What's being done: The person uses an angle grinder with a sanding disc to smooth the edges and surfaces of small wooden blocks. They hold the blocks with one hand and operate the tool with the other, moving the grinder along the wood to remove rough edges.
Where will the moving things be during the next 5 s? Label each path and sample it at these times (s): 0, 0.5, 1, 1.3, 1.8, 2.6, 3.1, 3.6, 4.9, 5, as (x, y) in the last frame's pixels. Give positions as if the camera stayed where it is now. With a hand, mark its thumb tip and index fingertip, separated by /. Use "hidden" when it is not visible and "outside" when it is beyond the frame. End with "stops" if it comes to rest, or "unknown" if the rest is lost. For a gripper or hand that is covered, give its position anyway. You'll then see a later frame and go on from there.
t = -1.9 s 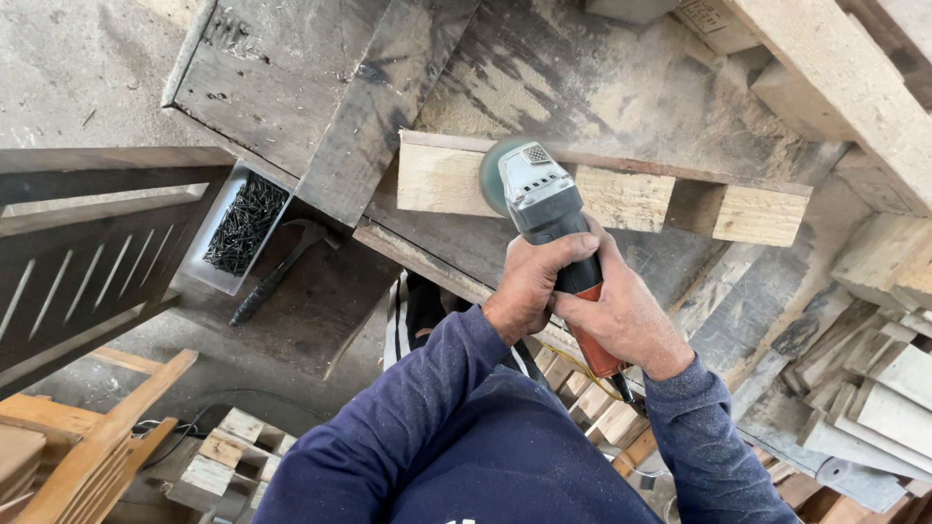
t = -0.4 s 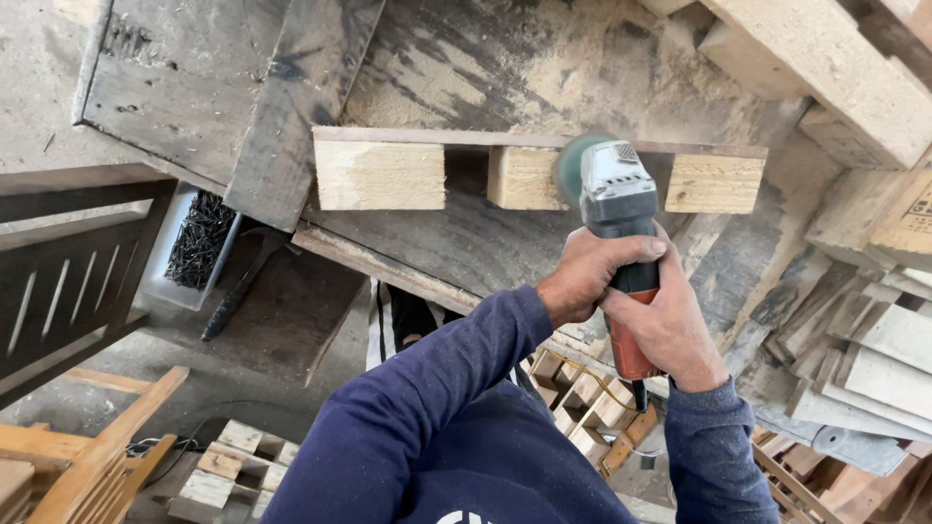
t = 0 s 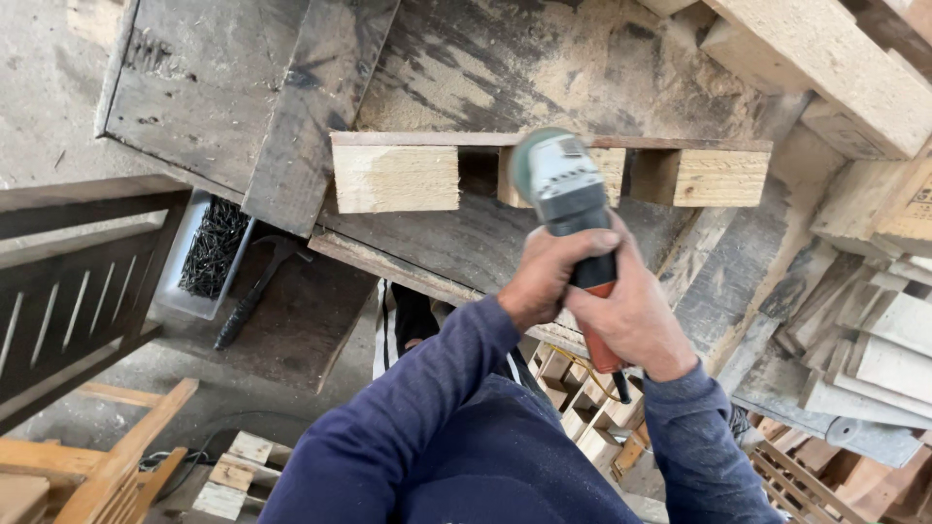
angle grinder with green sanding disc: (580, 231) (621, 235) (585, 224) (500, 244) (455, 272) (431, 295) (441, 273) (417, 279) (402, 299) (415, 292)
left hand: (606, 236)/(607, 227) (647, 242)/(647, 231) (610, 230)/(612, 222) (526, 249)/(528, 234) (483, 269)/(485, 250) (457, 289)/(460, 267) (471, 284)/(473, 270) (444, 284)/(442, 272) (426, 314)/(429, 296) (439, 306)/(443, 288)
right hand: (567, 291)/(604, 204) (604, 292)/(640, 214) (572, 283)/(607, 200) (502, 307)/(522, 215) (455, 337)/(476, 237) (422, 352)/(441, 252) (435, 343)/(459, 255) (414, 346)/(442, 255) (399, 372)/(422, 272) (409, 363)/(436, 261)

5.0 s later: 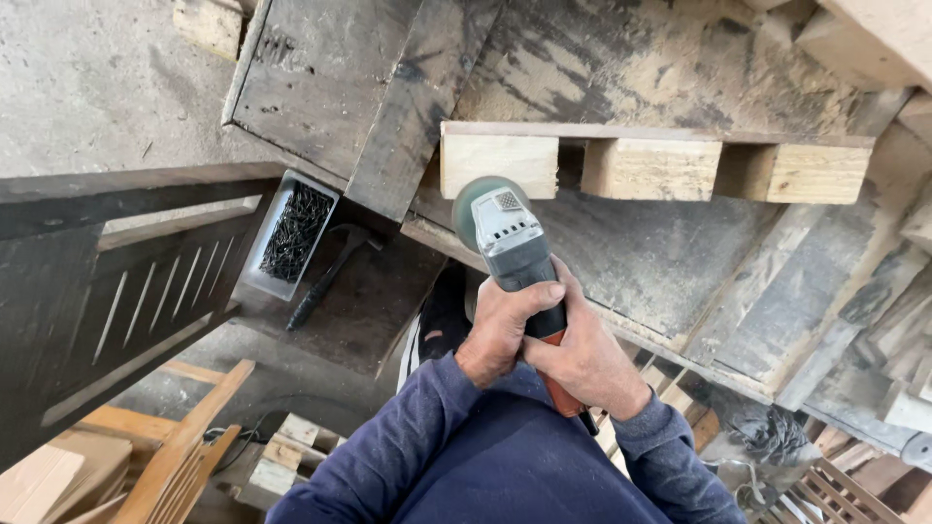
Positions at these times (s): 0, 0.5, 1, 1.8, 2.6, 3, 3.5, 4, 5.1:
angle grinder with green sanding disc: (526, 278) (546, 276) (612, 280) (577, 249) (595, 233) (549, 221) (516, 239) (549, 270) (672, 252)
left hand: (551, 292)/(549, 276) (574, 286)/(569, 268) (646, 294)/(641, 277) (605, 261)/(602, 244) (623, 250)/(619, 237) (577, 238)/(578, 225) (541, 234)/(542, 219) (573, 273)/(570, 259) (698, 267)/(690, 254)
right hand: (522, 344)/(546, 250) (544, 342)/(567, 251) (599, 335)/(637, 261) (571, 317)/(604, 221) (589, 300)/(619, 211) (551, 293)/(575, 199) (522, 303)/(537, 213) (562, 336)/(572, 238) (676, 314)/(704, 232)

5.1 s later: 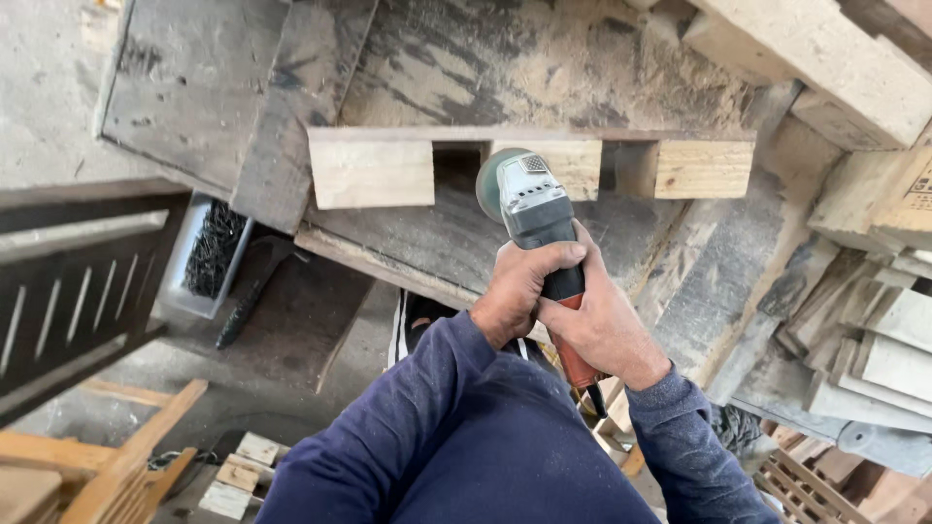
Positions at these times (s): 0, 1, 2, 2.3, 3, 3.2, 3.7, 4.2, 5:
angle grinder with green sanding disc: (548, 242) (547, 260) (583, 238) (572, 252) (546, 244) (552, 264) (607, 261) (559, 279) (607, 266)
left hand: (574, 256)/(572, 243) (580, 267)/(579, 253) (608, 269)/(607, 259) (600, 271)/(598, 256) (579, 259)/(577, 245) (579, 261)/(579, 247) (636, 279)/(631, 266) (592, 294)/(587, 278) (635, 278)/(630, 264)
right hand: (545, 305)/(576, 220) (535, 313)/(571, 238) (567, 309)/(607, 238) (557, 316)/(591, 242) (542, 315)/(568, 226) (545, 316)/(571, 227) (592, 316)/(638, 242) (550, 334)/(591, 254) (591, 321)/(634, 238)

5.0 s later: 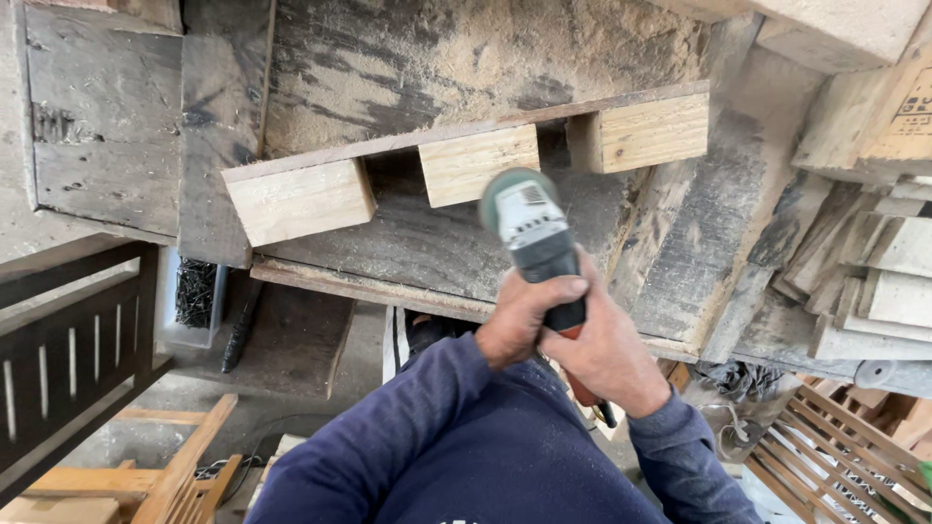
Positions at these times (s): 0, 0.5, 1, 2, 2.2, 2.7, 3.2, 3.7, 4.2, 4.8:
angle grinder with green sanding disc: (550, 271) (552, 247) (553, 252) (517, 235) (518, 240) (554, 234) (563, 204) (474, 234) (583, 258) (542, 250)
left hand: (578, 281)/(578, 262) (582, 259)/(581, 241) (584, 263)/(584, 245) (551, 243)/(549, 229) (552, 250)/(548, 235) (585, 248)/(582, 233) (592, 208)/(588, 200) (503, 243)/(500, 228) (615, 260)/(613, 245) (573, 259)/(572, 241)
right hand: (539, 331)/(574, 237) (543, 311)/(578, 213) (544, 311)/(582, 214) (520, 304)/(545, 206) (517, 307)/(543, 210) (546, 296)/(578, 209) (555, 263)/(587, 177) (486, 303)/(492, 202) (589, 322)/(606, 226) (550, 318)/(574, 216)

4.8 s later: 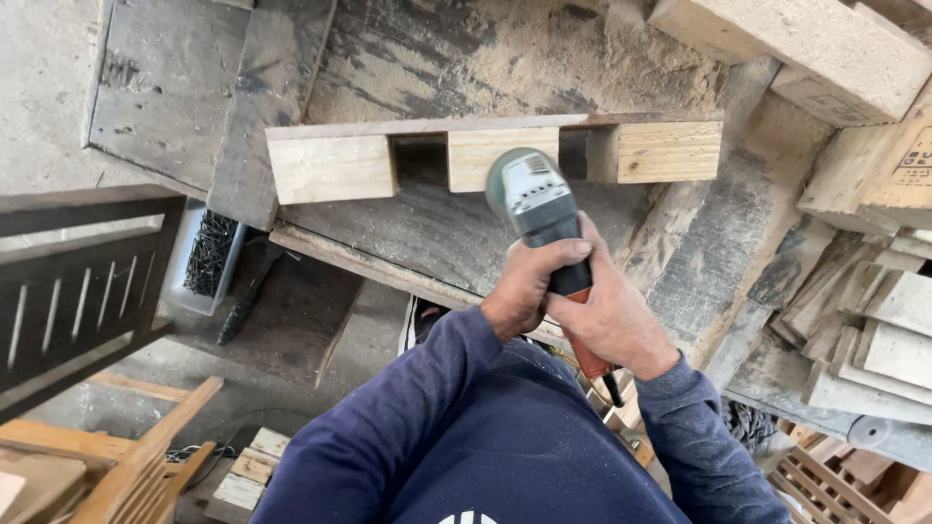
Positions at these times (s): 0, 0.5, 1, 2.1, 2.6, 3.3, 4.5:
angle grinder with green sanding disc: (552, 239) (509, 241) (487, 245) (548, 234) (559, 250) (573, 247) (561, 244)
left hand: (580, 250)/(581, 236) (536, 255)/(540, 239) (517, 249)/(520, 235) (574, 255)/(577, 243) (591, 252)/(592, 238) (604, 255)/(603, 242) (592, 252)/(590, 238)
right hand: (552, 300)/(586, 209) (500, 304)/(539, 216) (478, 296)/(518, 206) (540, 302)/(578, 218) (547, 300)/(584, 210) (563, 298)/(597, 216) (557, 299)/(592, 208)

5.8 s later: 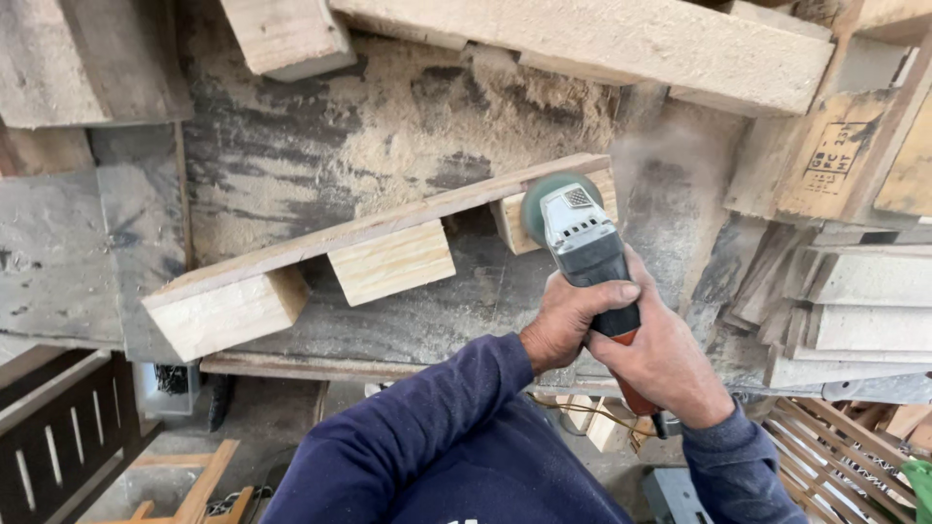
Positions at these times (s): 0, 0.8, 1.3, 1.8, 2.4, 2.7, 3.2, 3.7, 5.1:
angle grinder with green sanding disc: (599, 278) (612, 253) (647, 252) (673, 253) (650, 259) (614, 270) (582, 335) (567, 330) (578, 324)
left hand: (630, 288)/(629, 268) (645, 263)/(641, 247) (681, 262)/(676, 246) (709, 264)/(702, 250) (687, 272)/(680, 257) (649, 282)/(642, 268) (612, 347)/(607, 322) (599, 331)/(598, 310) (609, 341)/(607, 317)
right hand: (590, 334)/(632, 238) (610, 315)/(638, 215) (644, 310)/(679, 217) (668, 306)/(701, 221) (640, 316)/(667, 252) (607, 329)/(640, 243) (575, 389)/(604, 298) (560, 379)/(591, 290) (576, 385)/(604, 296)

